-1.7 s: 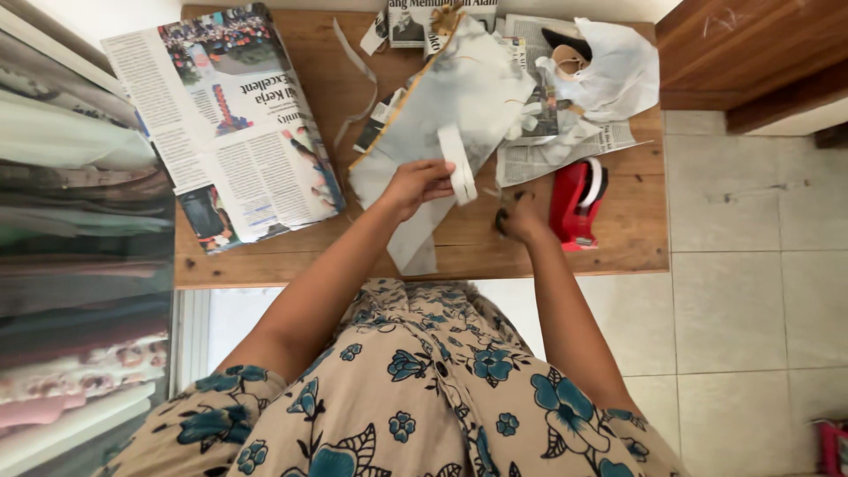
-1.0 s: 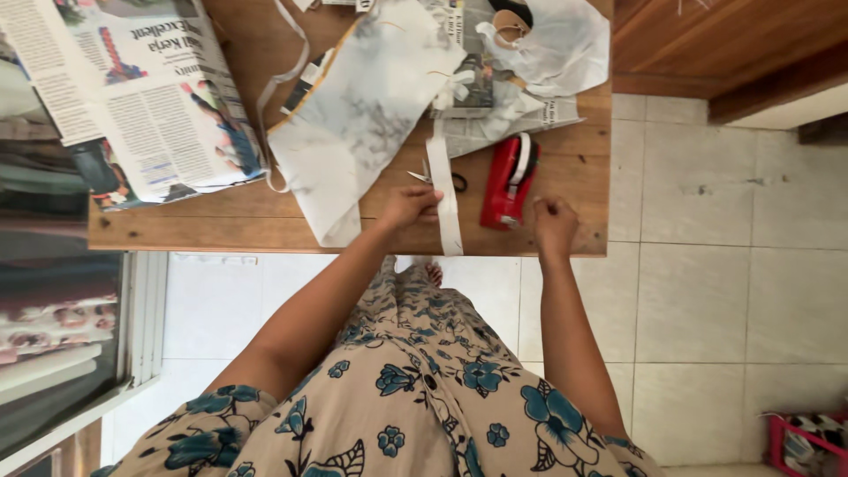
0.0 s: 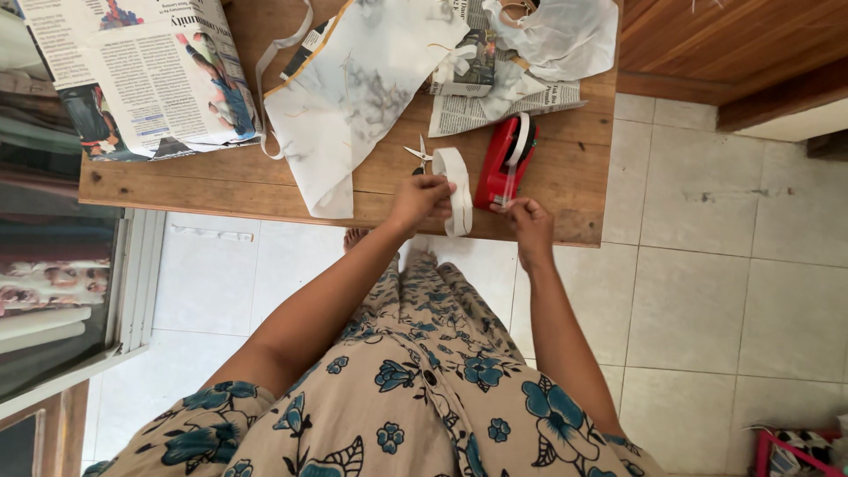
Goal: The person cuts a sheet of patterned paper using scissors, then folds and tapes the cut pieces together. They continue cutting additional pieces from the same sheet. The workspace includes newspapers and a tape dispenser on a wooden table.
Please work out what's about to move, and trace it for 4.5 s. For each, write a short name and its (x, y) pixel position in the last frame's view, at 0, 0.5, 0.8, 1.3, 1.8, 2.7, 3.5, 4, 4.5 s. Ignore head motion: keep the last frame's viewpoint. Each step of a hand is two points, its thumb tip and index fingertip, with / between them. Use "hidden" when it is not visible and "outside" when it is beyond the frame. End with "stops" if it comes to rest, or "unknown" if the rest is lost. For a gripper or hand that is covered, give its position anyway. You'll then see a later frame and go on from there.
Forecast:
white paper strip loop: (456, 189) (454, 176) (454, 174) (460, 146) (464, 147) (461, 147) (452, 219) (445, 201) (447, 194)
red tape dispenser: (506, 163) (496, 167) (485, 180) stops
left hand: (452, 185)/(450, 182) (447, 172)/(447, 174) (451, 171)/(452, 173) (461, 156)/(461, 159) (461, 154)/(460, 157) (460, 146)/(458, 149) (452, 215)/(456, 200) (445, 191)/(452, 183) (443, 182)/(451, 177)
right hand: (511, 204)/(508, 205) (497, 213)/(493, 221) (489, 222)/(488, 229) (503, 163)/(507, 144) (490, 151)/(497, 133) (475, 150)/(485, 143) (459, 222)/(464, 214) (534, 204)/(530, 206) (540, 208)/(537, 217)

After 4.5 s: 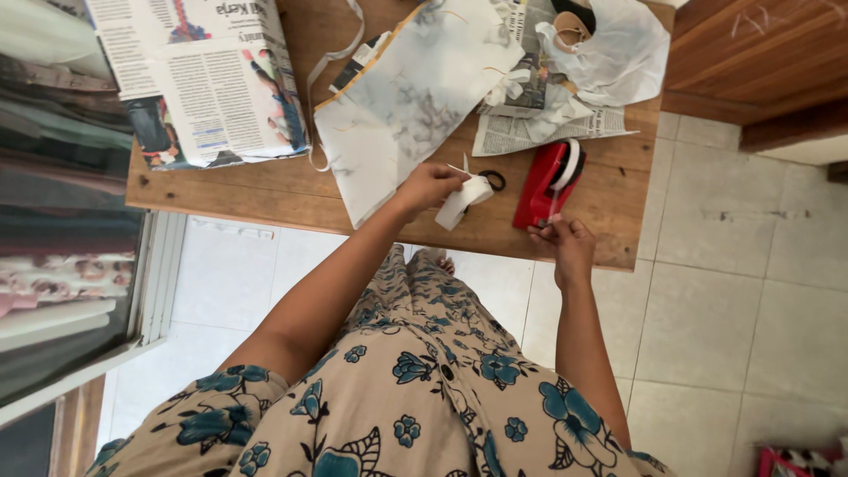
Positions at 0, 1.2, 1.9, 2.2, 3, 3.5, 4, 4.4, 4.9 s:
white paper strip loop: (464, 197) (491, 194) (498, 182) (487, 185) (499, 187) (506, 184) (486, 160) (474, 151) (397, 88)
left hand: (460, 185)/(468, 181) (492, 190)/(495, 181) (499, 183)/(500, 163) (491, 178)/(489, 158) (499, 189)/(501, 172) (502, 192)/(504, 175) (488, 157)/(485, 139) (475, 156)/(473, 139) (405, 92)/(403, 82)
right hand: (557, 216)/(553, 225) (537, 205)/(534, 205) (516, 182)/(538, 152) (530, 182)/(534, 181) (506, 198)/(509, 206) (509, 192)/(515, 210) (538, 174)/(530, 175) (488, 168)/(485, 164) (460, 138)/(458, 147)

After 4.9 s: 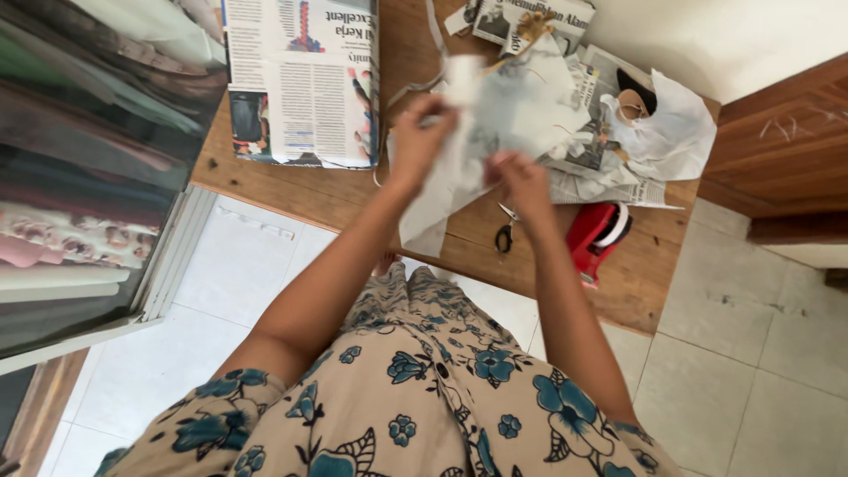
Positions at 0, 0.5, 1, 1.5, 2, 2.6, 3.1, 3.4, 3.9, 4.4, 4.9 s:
white paper strip loop: (456, 113) outside outside outside (697, 90) (716, 113) (593, 128) (476, 159) (407, 143) stops
long white paper strip: (424, 85) (424, 85) (424, 85) (424, 85) (424, 85) (424, 85) (424, 85) (424, 85) (437, 25) (565, 100) (600, 168)
marble-patterned paper sheet: (493, 130) (485, 115) (518, 145) (641, 107) (496, 139) (781, 125) (721, 132) (579, 131) (540, 122) (508, 122) (508, 122)
left hand: (459, 117)/(458, 108) (378, 121)/(373, 115) (383, 124)/(380, 116) (424, 122)/(424, 112) (443, 117)/(440, 104) (443, 97)/(439, 82) (446, 133)/(447, 124) (450, 180)/(451, 172) (407, 131)/(407, 116) (474, 168)/(480, 137) (468, 213)/(468, 213)
right hand: (498, 169)/(493, 177) (424, 184)/(433, 130) (548, 177)/(579, 161) (572, 178)/(569, 155) (477, 231)/(469, 213) (789, 205)/(801, 198) (629, 211)/(640, 194) (515, 222)/(510, 200) (491, 221)/(493, 208) (518, 162)/(492, 168) (623, 158)/(619, 152)

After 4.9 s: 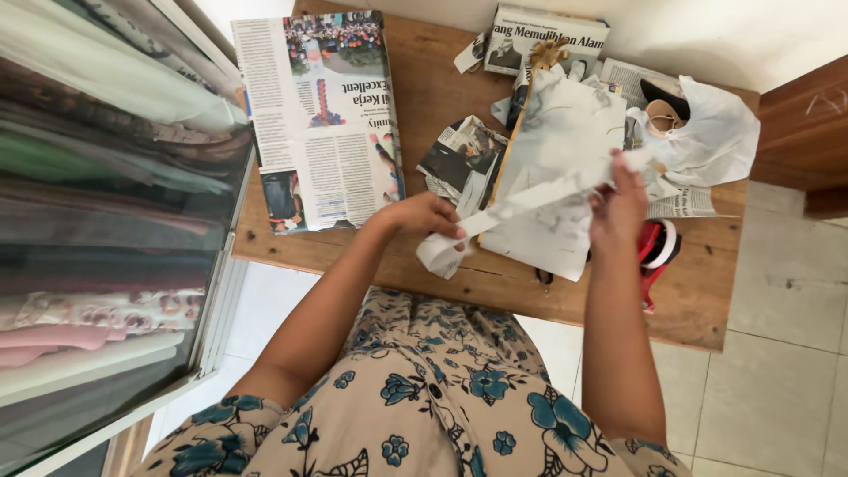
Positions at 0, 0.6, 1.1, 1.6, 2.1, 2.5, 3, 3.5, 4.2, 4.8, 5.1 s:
long white paper strip: (537, 196) (429, 247) (416, 229) (386, 245) (393, 208) (393, 198) (424, 186) (427, 220) (438, 207) stops
left hand: (459, 235)/(461, 234) (467, 204)/(470, 211) (462, 197)/(467, 198) (433, 187)/(437, 190) (434, 175)/(430, 175) (441, 158)/(442, 160) (464, 181)/(467, 173) (450, 166)/(454, 160) (469, 198)/(476, 163) (475, 183)/(476, 183) (477, 188)/(479, 188)
right hand: (615, 160)/(611, 154) (477, 217)/(475, 197) (484, 219)/(509, 172) (446, 243)/(429, 230) (456, 189)/(451, 180) (473, 179)/(476, 175) (474, 190)/(474, 193) (510, 184)/(510, 182) (488, 198)/(489, 198) (485, 202)/(487, 210) (488, 199)/(491, 214)

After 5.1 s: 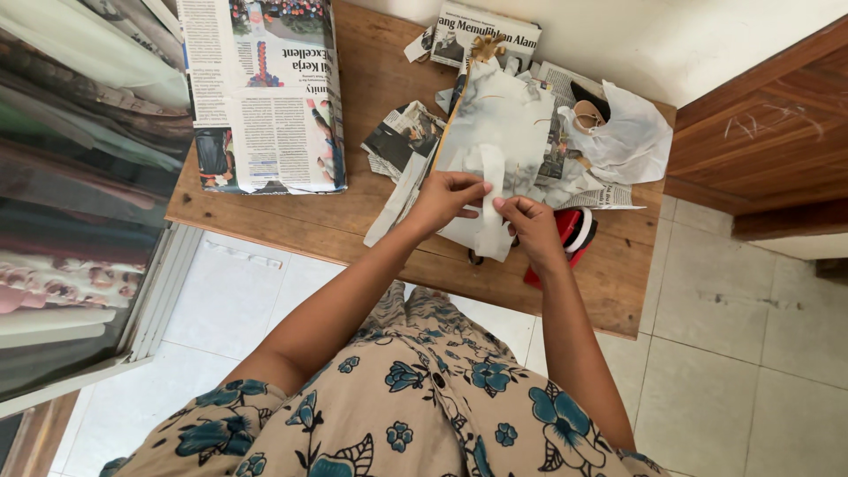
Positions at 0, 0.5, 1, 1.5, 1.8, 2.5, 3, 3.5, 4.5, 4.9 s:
long white paper strip: (492, 196) (481, 186) (489, 221) (488, 208) (496, 204) (500, 199) (504, 212) (491, 209) (485, 181) (488, 184)
left hand: (486, 190)/(487, 190) (475, 190)/(480, 188) (490, 214)/(487, 206) (489, 204)/(485, 199) (494, 199)/(490, 195) (496, 195)/(492, 194) (500, 209)/(496, 207) (489, 206)/(484, 203) (484, 187)/(481, 191) (488, 190)/(482, 193)
right hand: (497, 201)/(499, 216) (574, 228)/(575, 234) (563, 265)/(562, 269) (572, 272)/(567, 271) (554, 278)/(551, 281) (529, 297)/(534, 300) (522, 225)/(547, 192) (503, 213)/(532, 182) (513, 204)/(508, 184) (506, 193)/(507, 183)

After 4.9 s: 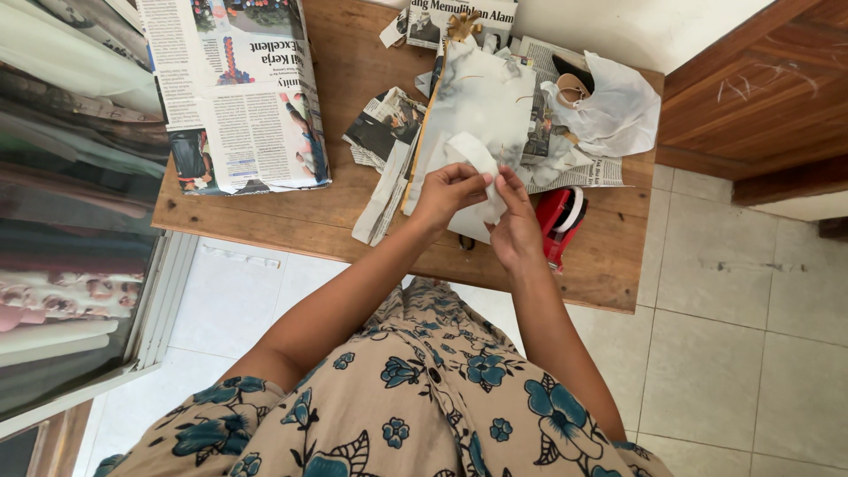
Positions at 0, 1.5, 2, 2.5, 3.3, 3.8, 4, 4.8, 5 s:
long white paper strip: (484, 172) (481, 218) (497, 236) (502, 230) (496, 223) (496, 224) (500, 220) (494, 228) (497, 229)
red tape dispenser: (558, 225) (558, 225) (558, 225) (558, 225) (574, 227) (570, 242) stops
left hand: (483, 178)/(478, 182) (481, 222)/(476, 216) (493, 241)/(490, 234) (498, 232)/(501, 212) (496, 221)/(495, 202) (498, 222)/(496, 203) (500, 222)/(497, 205) (494, 231)/(494, 204) (493, 237)/(497, 207)
right hand: (501, 180)/(503, 169) (559, 242)/(568, 240) (565, 243)/(567, 243) (565, 242)/(567, 252) (568, 261)/(562, 261) (543, 267)/(539, 266) (539, 269)/(536, 268) (513, 231)/(550, 153) (505, 239)/(528, 165)

